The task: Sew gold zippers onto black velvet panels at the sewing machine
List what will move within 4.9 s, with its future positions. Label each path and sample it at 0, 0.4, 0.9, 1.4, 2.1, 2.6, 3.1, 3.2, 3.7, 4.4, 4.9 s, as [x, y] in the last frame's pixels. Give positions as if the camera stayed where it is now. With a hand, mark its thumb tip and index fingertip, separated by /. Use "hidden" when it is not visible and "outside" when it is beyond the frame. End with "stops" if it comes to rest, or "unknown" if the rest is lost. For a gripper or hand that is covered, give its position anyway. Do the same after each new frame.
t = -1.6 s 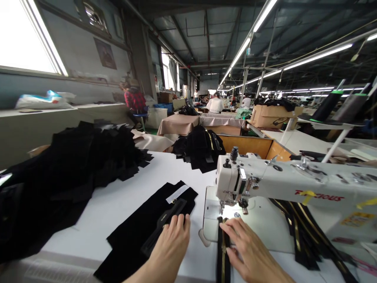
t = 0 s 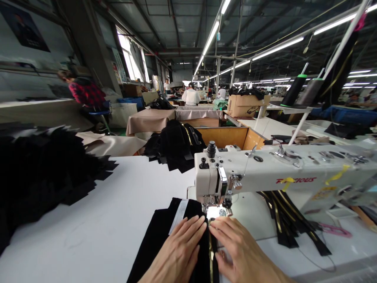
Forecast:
gold zipper on black tape: [212, 255] [212, 256] [211, 257] [212, 255] [212, 257] [213, 257] [213, 256] [213, 257] [216, 269] [216, 271] [216, 266]
black velvet panel with leather trim and white label: [172, 246] [171, 247] [170, 250] [170, 248] [169, 251] [173, 250] [173, 250] [173, 250] [168, 264] [169, 268] [169, 262]
left hand: [195, 243]/[209, 223] [195, 244]/[210, 225] [196, 240]/[213, 222] [197, 237]/[212, 221] [195, 237]/[212, 223] [194, 232]/[211, 220] [195, 230]/[211, 223] [196, 228]/[211, 222] outside/[212, 266] outside/[217, 276] outside/[218, 275]
right hand: [221, 254]/[207, 231] [221, 253]/[207, 232] [221, 246]/[208, 226] [220, 244]/[210, 223] [221, 242]/[210, 223] [218, 240]/[209, 221] [219, 239]/[210, 221] [219, 238]/[210, 220] [224, 244]/[207, 235] outside [235, 274]/[211, 261]

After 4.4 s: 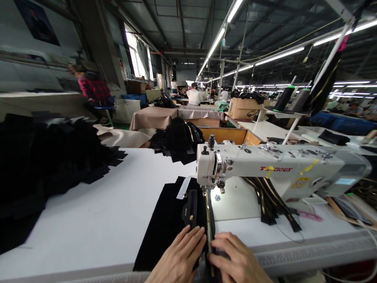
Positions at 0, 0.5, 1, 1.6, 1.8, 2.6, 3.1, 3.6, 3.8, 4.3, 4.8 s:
gold zipper on black tape: [209, 234] [209, 231] [209, 222] [208, 204] [209, 203] [208, 200] [208, 197] [207, 194] stops
black velvet panel with leather trim and white label: [175, 223] [174, 221] [178, 211] [180, 193] [181, 192] [180, 190] [181, 186] [181, 184] stops
left hand: [190, 259]/[209, 238] [196, 260]/[210, 238] [190, 247]/[210, 225] [196, 214]/[210, 206] [198, 211]/[208, 205] [195, 210]/[204, 213] [199, 204]/[206, 205] [200, 206]/[207, 205] [200, 204]/[207, 202] [198, 207]/[207, 202] [196, 206]/[207, 200]
right hand: [229, 264]/[208, 260] [223, 238]/[205, 227] [217, 215]/[203, 212] [217, 210]/[207, 209] [217, 213]/[206, 212] [217, 214]/[204, 212] [216, 215]/[204, 212] [217, 214]/[203, 205] [217, 212]/[204, 200] stops

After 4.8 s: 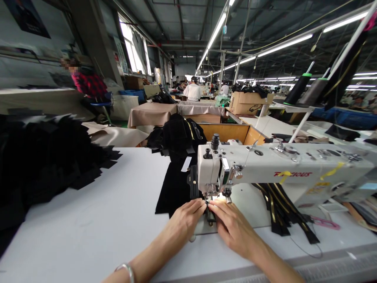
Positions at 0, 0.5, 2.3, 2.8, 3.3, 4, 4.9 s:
gold zipper on black tape: [209, 198] [209, 197] hidden hidden [218, 246] [213, 226] [216, 250]
black velvet panel with leather trim and white label: [180, 186] [180, 186] hidden hidden [255, 236] [252, 242] [253, 240]
plain black velvet panel: hidden hidden outside outside [154, 240] [167, 243] [177, 241]
left hand: [198, 215]/[210, 209] [200, 214]/[209, 210] [7, 171]/outside [2, 169]/outside [170, 263]/[183, 243] [192, 246]/[196, 223] [201, 262]/[208, 222]

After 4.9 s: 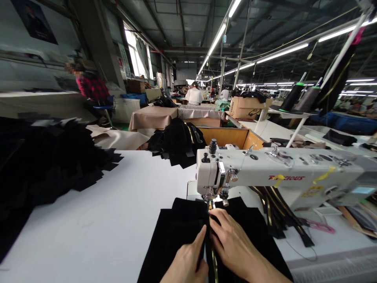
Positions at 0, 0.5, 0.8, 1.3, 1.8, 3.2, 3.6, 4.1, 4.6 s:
gold zipper on black tape: [213, 252] [213, 243] [213, 243] [213, 243] [213, 244] [211, 242] [211, 240] [210, 238] [209, 237]
black velvet panel with leather trim and white label: [249, 242] [248, 239] [249, 239] [249, 239] [249, 240] [245, 233] [245, 233] [244, 232] [243, 230]
plain black velvet panel: [176, 243] [177, 237] [177, 237] [177, 237] [177, 237] [176, 233] stops
left hand: [199, 265]/[206, 225] [202, 238]/[212, 225] [199, 236]/[212, 220] [197, 237]/[212, 220] [198, 238]/[212, 222] [197, 226]/[209, 213] [197, 225]/[212, 209] [196, 223]/[209, 210] [196, 221]/[210, 207]
right hand: [216, 233]/[203, 221] [220, 242]/[208, 225] [221, 241]/[208, 227] [220, 241]/[210, 230] [220, 242]/[209, 230] [212, 213]/[207, 202] [219, 237]/[207, 218] [218, 235]/[206, 215] [217, 233]/[206, 214]

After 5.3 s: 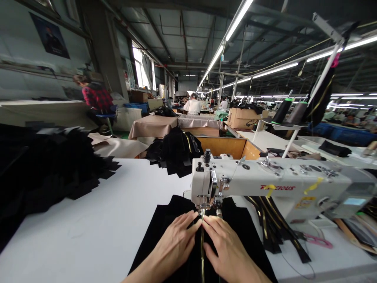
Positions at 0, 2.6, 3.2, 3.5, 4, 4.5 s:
gold zipper on black tape: [202, 248] [203, 247] [203, 235] [204, 233] [204, 225] [204, 225]
black velvet panel with leather trim and white label: [237, 241] [240, 244] [240, 235] [240, 235] [236, 228] [236, 227]
plain black velvet panel: [168, 241] [168, 243] [170, 234] [169, 234] [171, 224] [171, 224]
left hand: [190, 232]/[204, 221] outside/[204, 273] outside/[204, 258] outside/[204, 256] [179, 267]/[206, 244] [177, 272]/[204, 247]
right hand: [210, 244]/[199, 222] [207, 253]/[197, 241] [207, 241]/[198, 229] [210, 250]/[200, 242] [210, 238]/[201, 228] [214, 253]/[201, 248]

